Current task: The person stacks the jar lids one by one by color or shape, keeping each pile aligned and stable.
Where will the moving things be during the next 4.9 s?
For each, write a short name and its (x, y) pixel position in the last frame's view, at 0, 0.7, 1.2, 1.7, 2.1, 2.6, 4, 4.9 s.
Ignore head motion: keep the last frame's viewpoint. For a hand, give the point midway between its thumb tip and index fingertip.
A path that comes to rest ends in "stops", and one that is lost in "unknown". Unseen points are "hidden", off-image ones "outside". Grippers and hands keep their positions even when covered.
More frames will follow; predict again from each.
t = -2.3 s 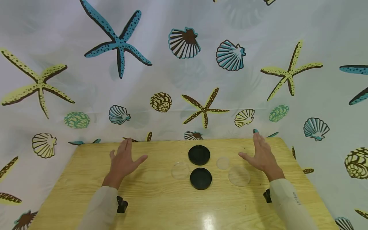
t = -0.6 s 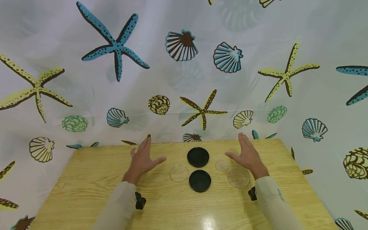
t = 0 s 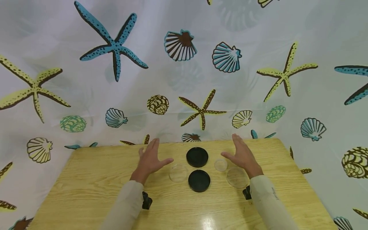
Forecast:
left hand: (158, 145) (166, 146) (170, 146) (172, 148) (175, 148) (177, 149) (181, 154) (182, 154)
right hand: (214, 140) (209, 142) (206, 143) (202, 145) (200, 147) (196, 148) (192, 153) (192, 155)

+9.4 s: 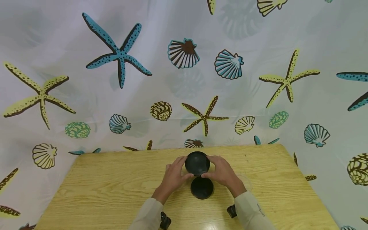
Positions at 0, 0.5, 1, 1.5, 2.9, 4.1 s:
larger black jar lid: (197, 164) (195, 165) (194, 167) (193, 170) (189, 179) (185, 188)
left hand: (181, 160) (179, 162) (177, 163) (176, 165) (172, 174) (169, 183)
right hand: (193, 160) (191, 162) (190, 163) (190, 165) (186, 173) (183, 182)

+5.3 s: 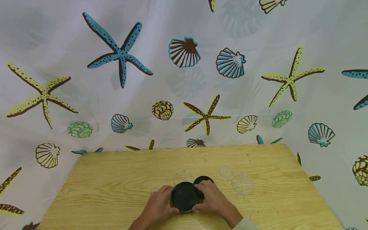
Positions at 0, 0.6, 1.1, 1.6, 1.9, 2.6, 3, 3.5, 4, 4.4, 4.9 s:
larger black jar lid: (185, 196) (184, 201) (184, 204) (184, 206) stops
left hand: (169, 190) (169, 194) (169, 197) (168, 199) (169, 200) (169, 202) (168, 201) (168, 201) (168, 197) (168, 193) (171, 188)
right hand: (183, 189) (183, 192) (182, 195) (182, 198) (182, 199) (182, 200) (182, 200) (183, 200) (184, 196) (187, 190) (191, 185)

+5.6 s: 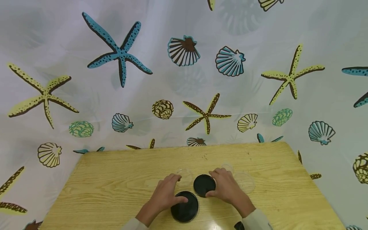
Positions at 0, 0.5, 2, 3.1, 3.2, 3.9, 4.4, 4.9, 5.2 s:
left hand: (176, 180) (181, 176) (186, 177) (189, 179) stops

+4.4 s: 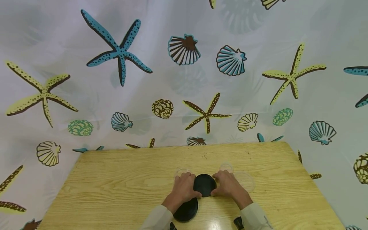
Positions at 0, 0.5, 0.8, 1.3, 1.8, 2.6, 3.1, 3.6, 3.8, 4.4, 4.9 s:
smaller black jar lid: (205, 185) (205, 186) (205, 186) (205, 185) (206, 185) (204, 183) (202, 183) (201, 184) (200, 185) (195, 186) (193, 189)
left hand: (188, 180) (188, 181) (188, 181) (188, 180) (189, 179) (188, 177) (186, 178) (184, 179) (183, 180) (180, 183) (177, 184)
right hand: (199, 178) (199, 179) (199, 179) (200, 181) (201, 180) (199, 177) (198, 177) (195, 178) (195, 178) (192, 180) (189, 182)

